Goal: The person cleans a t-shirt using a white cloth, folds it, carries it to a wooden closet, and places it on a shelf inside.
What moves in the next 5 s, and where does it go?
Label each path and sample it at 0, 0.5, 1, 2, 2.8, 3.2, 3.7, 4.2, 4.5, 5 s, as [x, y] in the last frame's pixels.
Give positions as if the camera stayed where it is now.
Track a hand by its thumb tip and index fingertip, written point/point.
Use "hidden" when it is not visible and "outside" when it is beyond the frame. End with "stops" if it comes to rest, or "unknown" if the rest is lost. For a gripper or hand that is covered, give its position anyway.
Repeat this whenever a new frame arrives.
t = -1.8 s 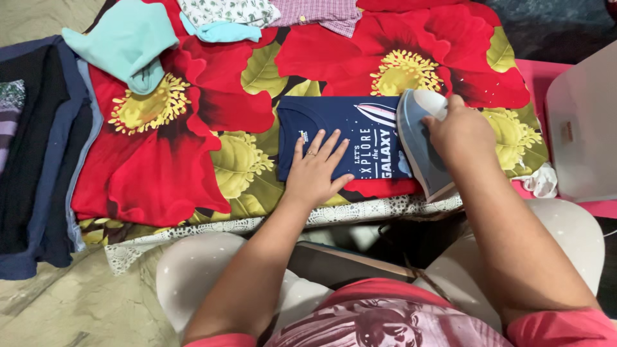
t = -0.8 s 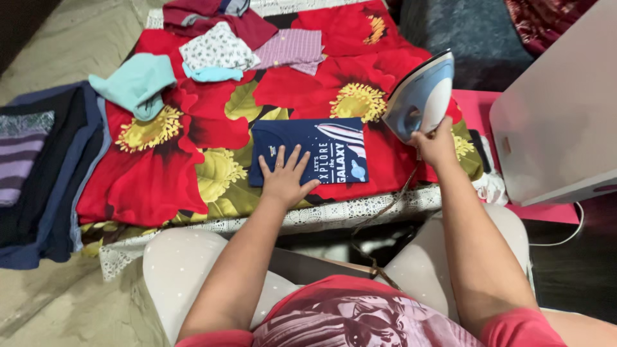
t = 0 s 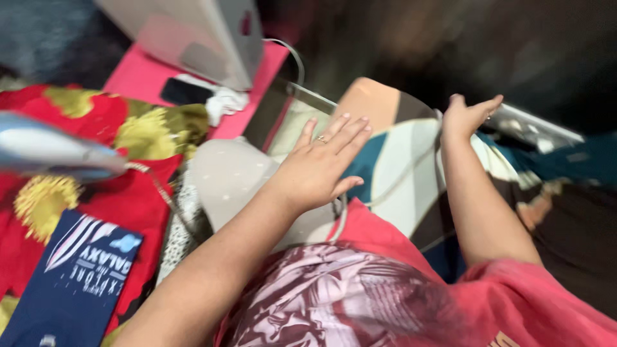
navy printed t-shirt: [75, 284] [75, 284] [75, 284] [75, 284] [75, 284] [75, 284] [75, 284] [73, 301] [84, 297] outside
black smartphone: [186, 93] [186, 93] [186, 93] [186, 93] [169, 78] [129, 116] [144, 130] stops
white cloth: [225, 102] [225, 102] [225, 102] [225, 102] [225, 102] [225, 102] [225, 102] [182, 91] [144, 51] [142, 43]
left hand: [359, 184]/[368, 129] [390, 192]/[431, 169] [329, 209]/[350, 167] [153, 261]/[118, 244] [140, 255]/[110, 239] [149, 266]/[118, 249] [134, 279]/[115, 266] [124, 218]/[89, 213] [120, 224]/[91, 225] outside
right hand: [458, 93]/[505, 95] [525, 107]/[536, 106] [463, 88]/[488, 67] [198, 99]/[197, 84] [186, 107]/[189, 69] [153, 143]/[162, 116] [207, 103]/[210, 98] [186, 95]/[189, 81] [157, 53]/[154, 35] [158, 47]/[151, 26]

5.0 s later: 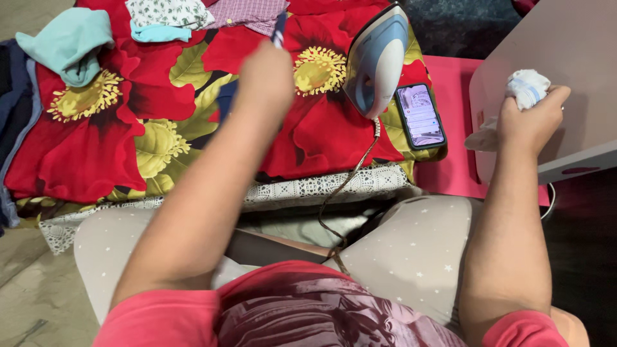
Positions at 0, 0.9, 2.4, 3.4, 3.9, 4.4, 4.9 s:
navy printed t-shirt: [241, 85] [242, 140] [236, 135] stops
white cloth: [523, 94] [498, 101] [286, 138] [267, 136] [302, 121] [288, 145] [284, 126]
left hand: [276, 69]/[274, 59] [174, 156]/[165, 135] [274, 164]/[273, 132] [275, 166]/[271, 133] [275, 165]/[272, 131] [277, 166]/[274, 132] [280, 164]/[278, 132]
right hand: [517, 104]/[541, 92] [553, 63]/[559, 60] [294, 156]/[293, 151] [279, 153]/[274, 148] [307, 136]/[312, 134] [303, 155]/[301, 155] [295, 142]/[292, 136]

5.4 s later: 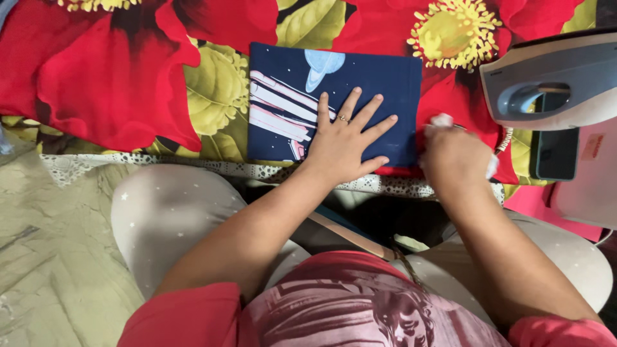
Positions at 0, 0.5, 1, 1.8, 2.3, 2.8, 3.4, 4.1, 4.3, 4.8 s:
white cloth: [441, 127] [422, 127] [371, 95] [375, 83] [357, 90] [382, 76] [363, 87] [491, 152] [473, 137] [421, 137]
left hand: [385, 161]/[394, 118] [384, 161]/[392, 114] [361, 150]/[349, 82] [361, 152]/[336, 73] [360, 152]/[336, 74] [359, 138]/[336, 66] [353, 151]/[332, 70] [366, 158]/[359, 90] [375, 159]/[387, 124] [372, 157]/[385, 125]
right hand: [428, 137]/[435, 136] [418, 136]/[422, 137] [378, 124]/[372, 94] [381, 118]/[376, 96] [362, 121]/[349, 97] [395, 103]/[384, 82] [363, 116]/[345, 97] [501, 135]/[526, 121] [428, 142]/[472, 123] [402, 166]/[391, 148]

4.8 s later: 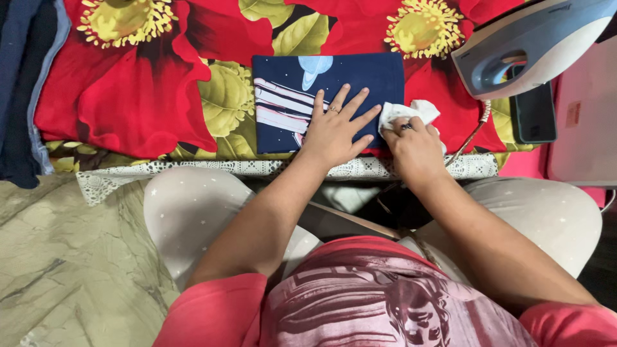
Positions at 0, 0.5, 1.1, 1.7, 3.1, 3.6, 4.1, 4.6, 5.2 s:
white cloth: [409, 116] [422, 122] [395, 115] [398, 113] [424, 105] [432, 57] [431, 67] stops
left hand: [369, 140]/[376, 110] [377, 139]/[379, 115] [379, 143]/[381, 102] [380, 145]/[382, 103] [373, 134]/[375, 95] [276, 110]/[253, 112] [281, 121]/[264, 111] [279, 121]/[259, 117] [268, 127]/[246, 106]
right hand: [396, 144]/[384, 130] [413, 117]/[421, 103] [388, 126]/[388, 121] [387, 125]/[386, 123] [424, 107]/[425, 101] [397, 130]/[409, 107] [454, 246]/[451, 228] [585, 226]/[609, 208] [391, 177]/[391, 124]

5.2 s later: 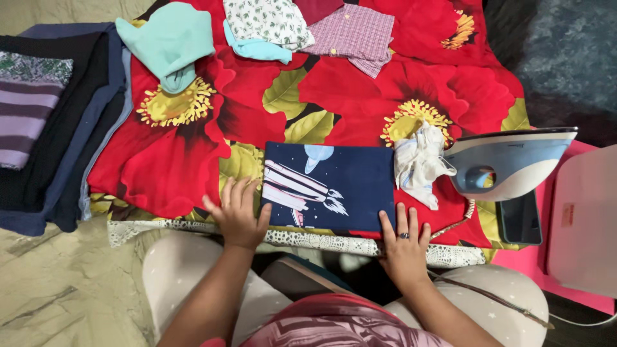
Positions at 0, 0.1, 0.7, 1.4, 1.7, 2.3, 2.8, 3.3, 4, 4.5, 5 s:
navy printed t-shirt: [329, 187] [329, 187] [329, 187] [329, 187] [329, 187] [329, 184] [252, 163] outside hidden hidden hidden
left hand: [269, 203]/[253, 182] [260, 204]/[243, 186] [250, 208]/[250, 192] [250, 208]/[249, 194] [263, 196]/[251, 190] [282, 191]/[262, 184] [261, 191]/[245, 185] outside unknown
right hand: [380, 256]/[381, 209] [381, 253]/[382, 208] [380, 259]/[382, 210] [378, 260]/[382, 209] [369, 262]/[384, 212] [356, 243]/[390, 213] [331, 210]/[328, 198] outside unknown

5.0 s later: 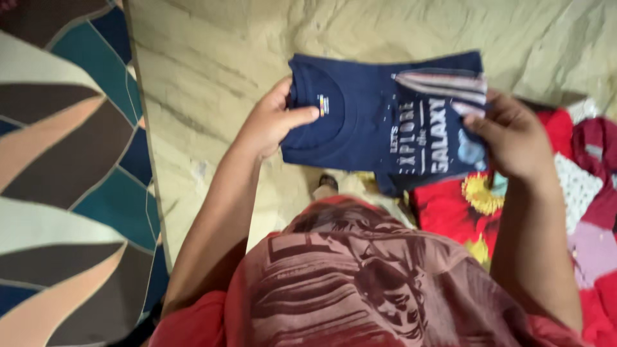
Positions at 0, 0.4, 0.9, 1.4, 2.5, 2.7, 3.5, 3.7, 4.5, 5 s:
navy printed t-shirt: [386, 114] [367, 19] outside outside outside outside outside outside outside outside
left hand: [316, 113]/[315, 80] [299, 5]/outside outside outside outside outside outside outside outside outside
right hand: [465, 121]/[461, 100] [445, 28]/[444, 8] outside outside outside outside outside outside outside outside

